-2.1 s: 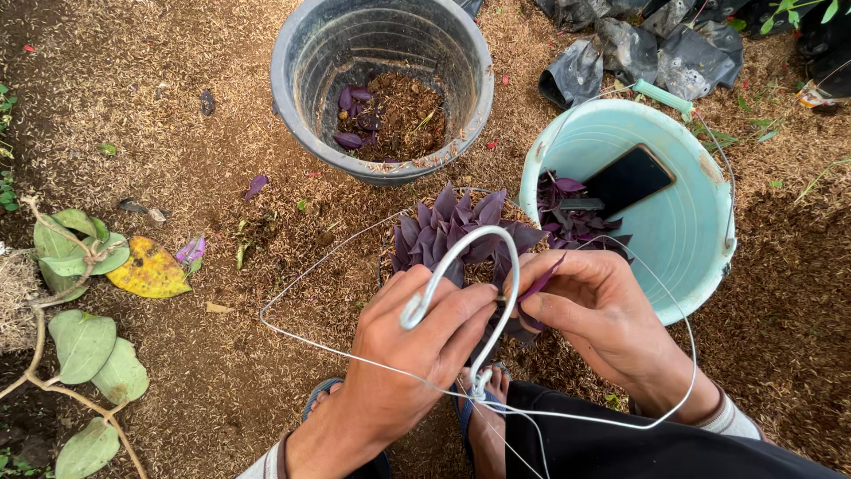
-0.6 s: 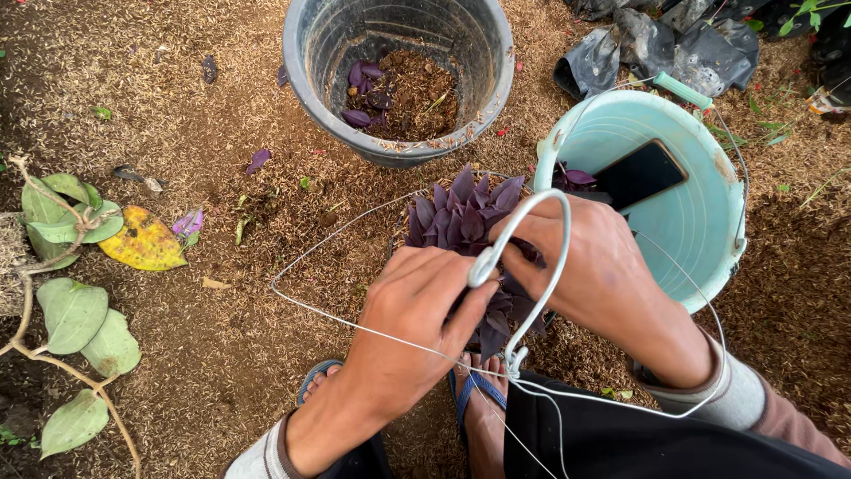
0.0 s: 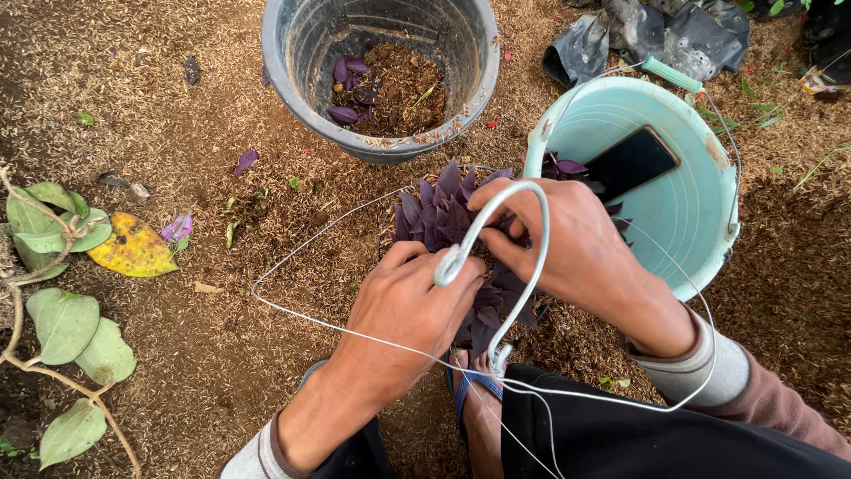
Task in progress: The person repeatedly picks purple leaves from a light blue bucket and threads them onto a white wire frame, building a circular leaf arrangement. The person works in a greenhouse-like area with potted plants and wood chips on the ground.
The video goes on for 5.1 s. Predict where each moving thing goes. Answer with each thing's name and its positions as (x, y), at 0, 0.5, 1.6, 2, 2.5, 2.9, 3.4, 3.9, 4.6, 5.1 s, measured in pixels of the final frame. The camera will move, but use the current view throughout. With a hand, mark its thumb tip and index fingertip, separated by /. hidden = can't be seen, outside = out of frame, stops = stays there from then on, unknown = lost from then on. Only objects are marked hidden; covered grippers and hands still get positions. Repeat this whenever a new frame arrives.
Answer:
small purple leaf: hidden hidden (129, 352) (314, 73) hidden hidden hidden hidden hidden hidden
purple leaf cutting: hidden hidden hidden hidden hidden hidden (577, 167) (621, 186) (646, 262) (536, 317)
left hand: (477, 291)/(474, 277) (478, 291)/(477, 275) (180, 351)/(176, 331) (312, 78)/(323, 61) (323, 69)/(325, 58) (254, 141)/(246, 139) (225, 205)/(221, 200) (219, 240)/(217, 211) (294, 331)/(294, 309) (414, 362)/(406, 333)
right hand: (482, 236)/(479, 209) (487, 237)/(486, 210) (505, 255)/(496, 202) (597, 345)/(568, 329) (652, 265)/(637, 260) (594, 214)/(594, 206) (579, 195)/(585, 196) (621, 225)/(622, 219) (648, 273)/(625, 247) (537, 333)/(525, 312)

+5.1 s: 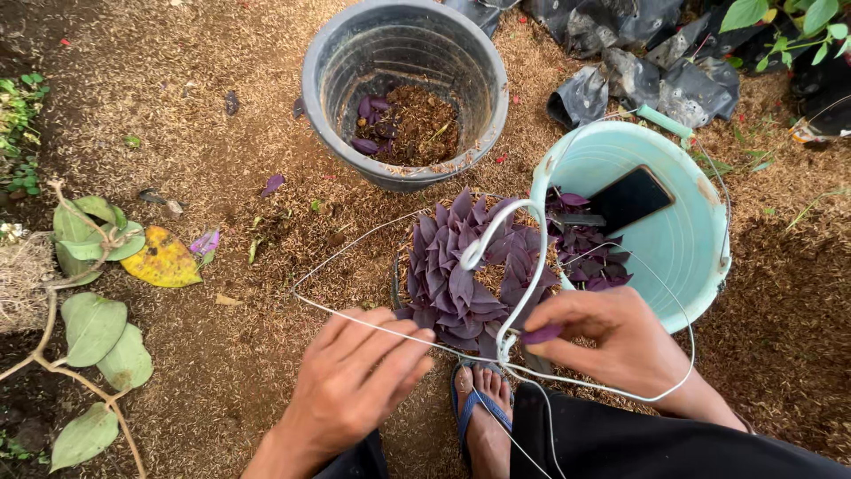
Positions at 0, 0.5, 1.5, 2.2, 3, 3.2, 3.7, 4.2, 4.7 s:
purple leaf cutting: (543, 333) (534, 247) hidden hidden hidden hidden hidden hidden hidden
left hand: (428, 361)/(423, 332) (468, 322)/(484, 290) (487, 313)/(484, 284) (459, 346)/(460, 312) (343, 232)/(386, 242) (348, 215)/(403, 225) (335, 249)/(383, 244) (370, 293)/(403, 284) (352, 293)/(375, 301)
right hand: (543, 347)/(532, 328) (525, 260)/(515, 247) (512, 250)/(524, 242) (507, 253)/(521, 244) (585, 315)/(559, 294) (590, 311)/(553, 281) (622, 195)/(540, 206) (607, 166)/(534, 206) (624, 193)/(597, 202)

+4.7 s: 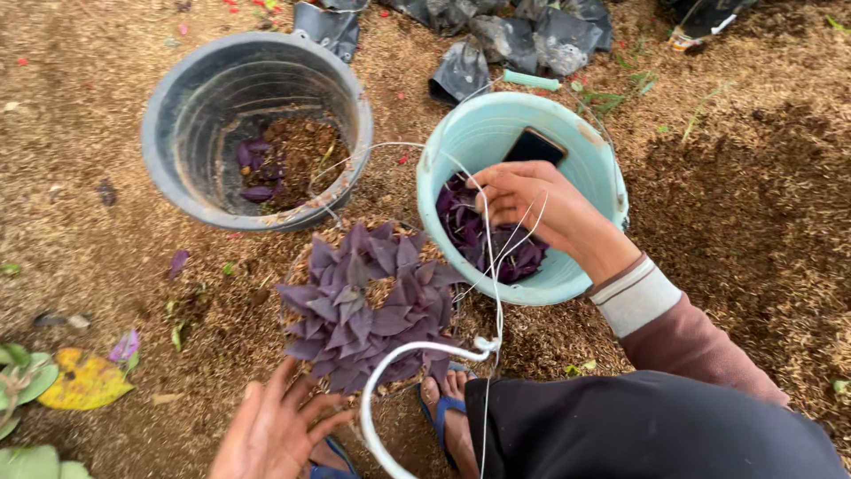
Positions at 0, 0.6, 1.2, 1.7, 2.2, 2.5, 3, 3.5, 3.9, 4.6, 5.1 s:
purple leaf cutting: hidden hidden hidden hidden hidden hidden (489, 219) (574, 246) (479, 325) (356, 278) (346, 289)
left hand: (247, 373)/(293, 359) (235, 376)/(270, 368) (236, 377)/(276, 363) (234, 375)/(281, 358) (235, 373)/(279, 362) (236, 374)/(278, 363) (225, 373)/(272, 358) (150, 386)/(202, 339) (305, 391)/(307, 350) (356, 372)/(347, 333) (352, 375)/(333, 348)
right hand: (490, 173)/(472, 187) (538, 220)/(541, 220) (543, 212)/(539, 210) (539, 203)/(518, 194) (503, 242)/(496, 229) (477, 254)/(477, 240) (505, 231)/(501, 224) (582, 260)/(571, 219) (495, 324)/(481, 314) (367, 282)/(342, 255) (365, 290)/(334, 261)

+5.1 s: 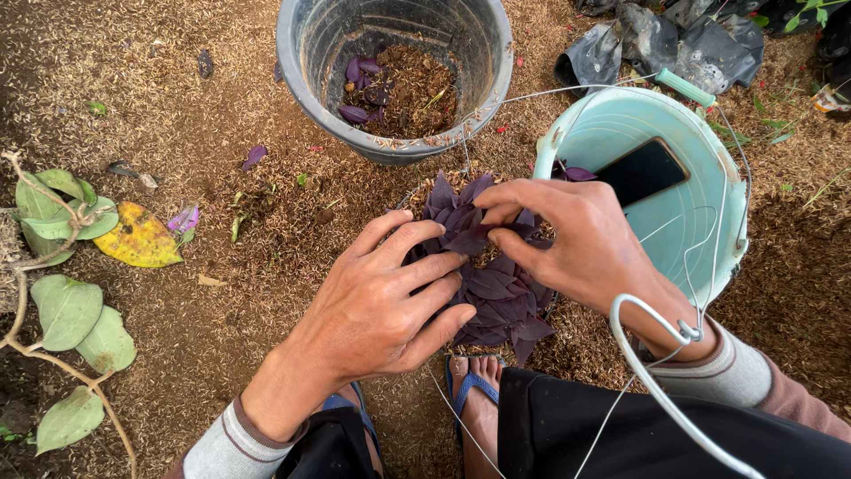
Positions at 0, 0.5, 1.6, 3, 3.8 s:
hanging pot of purple plants with white wire hanger: (476, 263) (476, 263) (476, 263) (481, 253) (459, 243)
left hand: (469, 315)/(452, 284) (472, 319)/(456, 285) (403, 257)/(408, 218) (355, 267)/(378, 258) (351, 245)/(373, 248)
right hand: (495, 239)/(479, 199) (484, 240)/(472, 206) (532, 247)/(526, 204) (612, 137)/(525, 168) (594, 241)/(584, 219)

